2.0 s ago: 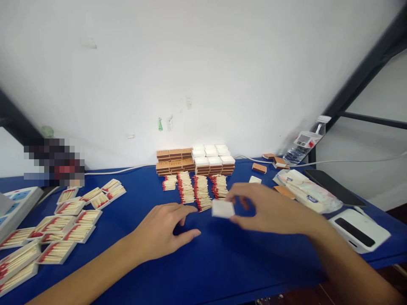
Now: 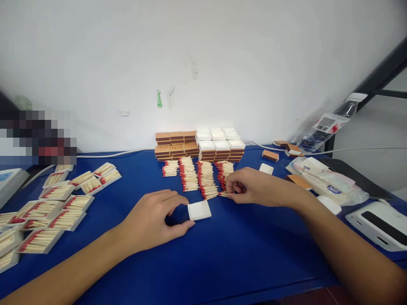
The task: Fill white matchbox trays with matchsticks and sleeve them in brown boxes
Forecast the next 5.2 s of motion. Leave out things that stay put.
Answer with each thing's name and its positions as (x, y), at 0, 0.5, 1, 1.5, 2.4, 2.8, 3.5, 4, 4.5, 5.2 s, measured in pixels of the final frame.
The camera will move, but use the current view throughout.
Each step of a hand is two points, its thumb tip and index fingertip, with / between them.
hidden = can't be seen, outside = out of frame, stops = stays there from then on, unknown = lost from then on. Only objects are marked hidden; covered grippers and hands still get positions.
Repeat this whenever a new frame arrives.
red-tipped matchstick: (223, 195) (204, 203) (203, 218) (203, 220) hidden hidden hidden hidden hidden hidden
red-tipped matchstick: hidden hidden hidden (224, 199) (203, 215) (202, 219) (202, 215) (202, 216) hidden hidden
right hand: (234, 198)/(237, 199) (214, 204)/(217, 207) (218, 201)/(220, 205) (233, 199)/(236, 202) (211, 213)/(216, 219) (209, 217)/(217, 221) (209, 215)/(214, 217) (209, 214)/(212, 220) (230, 195)/(233, 199) (215, 206)/(219, 210)

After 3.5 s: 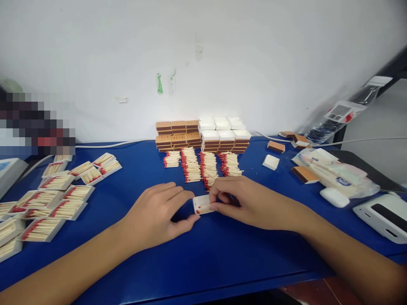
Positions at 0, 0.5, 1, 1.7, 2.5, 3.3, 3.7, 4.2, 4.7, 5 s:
right hand: (212, 205)/(217, 208) (212, 204)/(215, 210) (233, 185)/(236, 189) (218, 196)/(223, 200) (224, 184)/(222, 188) (220, 190)/(222, 194) (220, 187)/(220, 192) (218, 187)/(218, 189) (220, 187)/(221, 190) (220, 189)/(222, 193)

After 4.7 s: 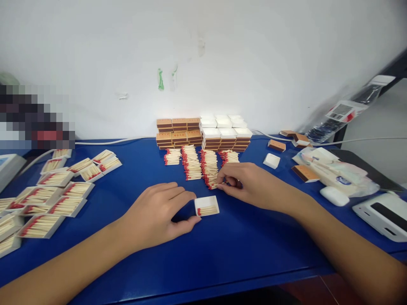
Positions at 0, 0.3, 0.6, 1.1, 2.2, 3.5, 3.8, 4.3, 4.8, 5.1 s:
right hand: (221, 185)/(221, 188) (221, 187)/(223, 191) (216, 187)/(219, 192) (210, 195)/(212, 199) (219, 188)/(222, 191) (219, 189)/(224, 195) (219, 190)/(226, 195) (221, 191)/(227, 195) (217, 189)/(225, 194) (220, 190)/(225, 195)

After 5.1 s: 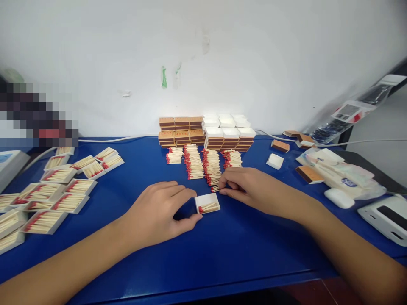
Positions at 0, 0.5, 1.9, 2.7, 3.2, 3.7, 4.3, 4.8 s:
right hand: (223, 190)/(227, 195) (221, 188)/(225, 193) (220, 186)/(216, 188) (212, 195)/(212, 198) (219, 184)/(220, 189) (220, 186)/(223, 189) (221, 187)/(226, 192) (210, 196)/(217, 200)

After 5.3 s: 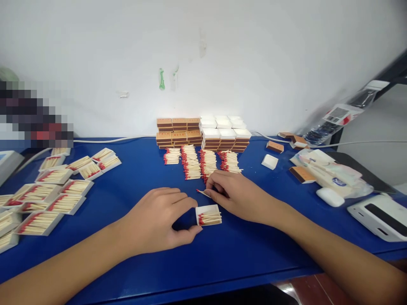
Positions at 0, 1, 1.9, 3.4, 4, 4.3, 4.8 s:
white matchbox tray: (208, 215) (203, 204) (203, 204) (202, 202) stops
left hand: (198, 223)/(198, 210) (194, 210)/(193, 200) (195, 211)/(192, 201) (194, 210)/(191, 198) stops
right hand: (207, 189)/(213, 194) (209, 197)/(212, 200) (222, 182)/(223, 186) (210, 196)/(213, 197) (217, 183)/(216, 186) (218, 183)/(219, 187) (207, 196)/(206, 198)

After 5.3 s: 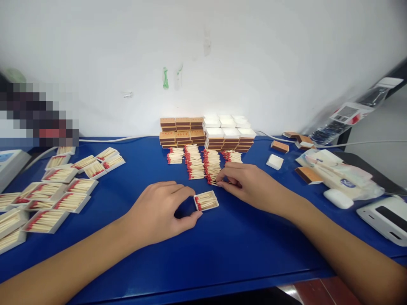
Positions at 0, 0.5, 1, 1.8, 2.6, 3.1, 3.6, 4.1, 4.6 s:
right hand: (220, 181)/(220, 185) (221, 184)/(224, 189) (218, 185)/(224, 189) (218, 186)/(223, 189) (222, 183)/(220, 184) (220, 187)/(225, 189) (221, 185)/(225, 186) (216, 188)/(211, 188) (214, 197)/(216, 200)

